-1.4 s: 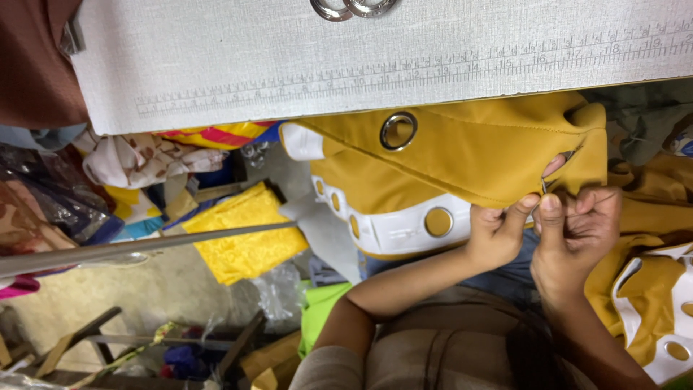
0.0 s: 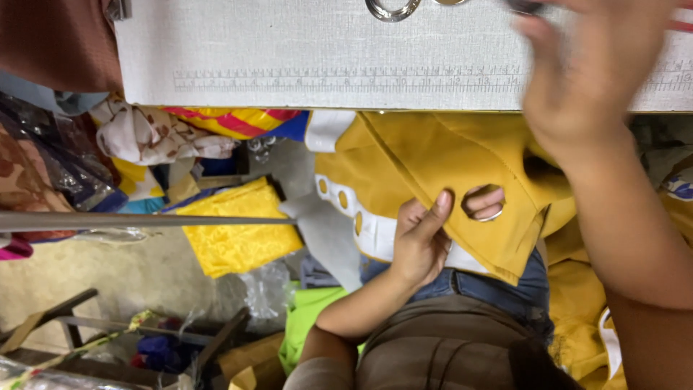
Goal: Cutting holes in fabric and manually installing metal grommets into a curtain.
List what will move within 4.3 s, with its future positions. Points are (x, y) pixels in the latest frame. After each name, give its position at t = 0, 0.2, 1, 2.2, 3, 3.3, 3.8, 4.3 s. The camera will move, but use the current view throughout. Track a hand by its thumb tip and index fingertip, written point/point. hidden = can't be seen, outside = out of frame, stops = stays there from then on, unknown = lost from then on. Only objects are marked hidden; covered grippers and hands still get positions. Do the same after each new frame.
silver grommet ring: (524, 5) (553, 172) (513, 193) (492, 193) (484, 202) (474, 210) (474, 216) (479, 191)
metal grommet backing ring: (484, 205) (501, 197) (513, 198) hidden hidden hidden hidden hidden
left hand: (450, 197)/(474, 184) (467, 188)/(490, 178) (494, 199)/(502, 182) (487, 183)/(484, 181) (479, 185)/(484, 192) (468, 192)/(476, 186) (482, 207)/(475, 210) (462, 199)/(451, 214)
right hand: (598, 33)/(589, 12) (603, 148)/(587, 141) (532, 166)/(562, 147) (501, 189)/(537, 205) (483, 195)/(500, 205) (471, 202)/(481, 195) (467, 202)/(467, 198) (494, 169)/(507, 182)

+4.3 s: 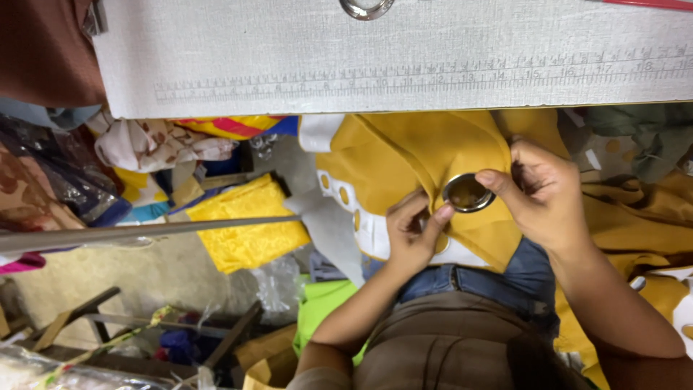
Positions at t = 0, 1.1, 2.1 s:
mustard yellow curtain: (433, 182) (427, 193) (401, 194)
silver grommet ring: (469, 193) (470, 181) (341, 116)
left hand: (449, 204)/(439, 218) (480, 246)/(488, 231) (322, 263)/(382, 270)
right hand: (482, 170)/(496, 183) (486, 175)/(510, 190) (444, 337)/(448, 332)

